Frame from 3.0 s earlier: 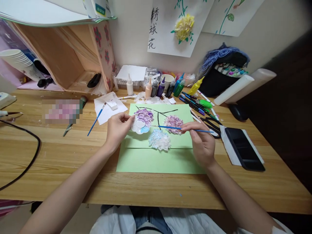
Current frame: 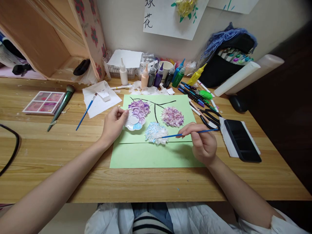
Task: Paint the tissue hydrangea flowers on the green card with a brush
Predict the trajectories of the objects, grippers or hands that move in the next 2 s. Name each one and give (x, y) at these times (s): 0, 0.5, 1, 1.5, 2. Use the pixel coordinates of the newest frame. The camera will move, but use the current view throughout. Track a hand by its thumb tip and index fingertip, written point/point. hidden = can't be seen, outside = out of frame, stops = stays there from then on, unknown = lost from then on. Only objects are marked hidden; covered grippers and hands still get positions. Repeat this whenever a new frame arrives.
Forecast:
right hand: (192, 132)/(183, 136) (193, 134)/(184, 138) (191, 136)/(182, 139) (190, 138)/(180, 141) (191, 138)/(182, 141)

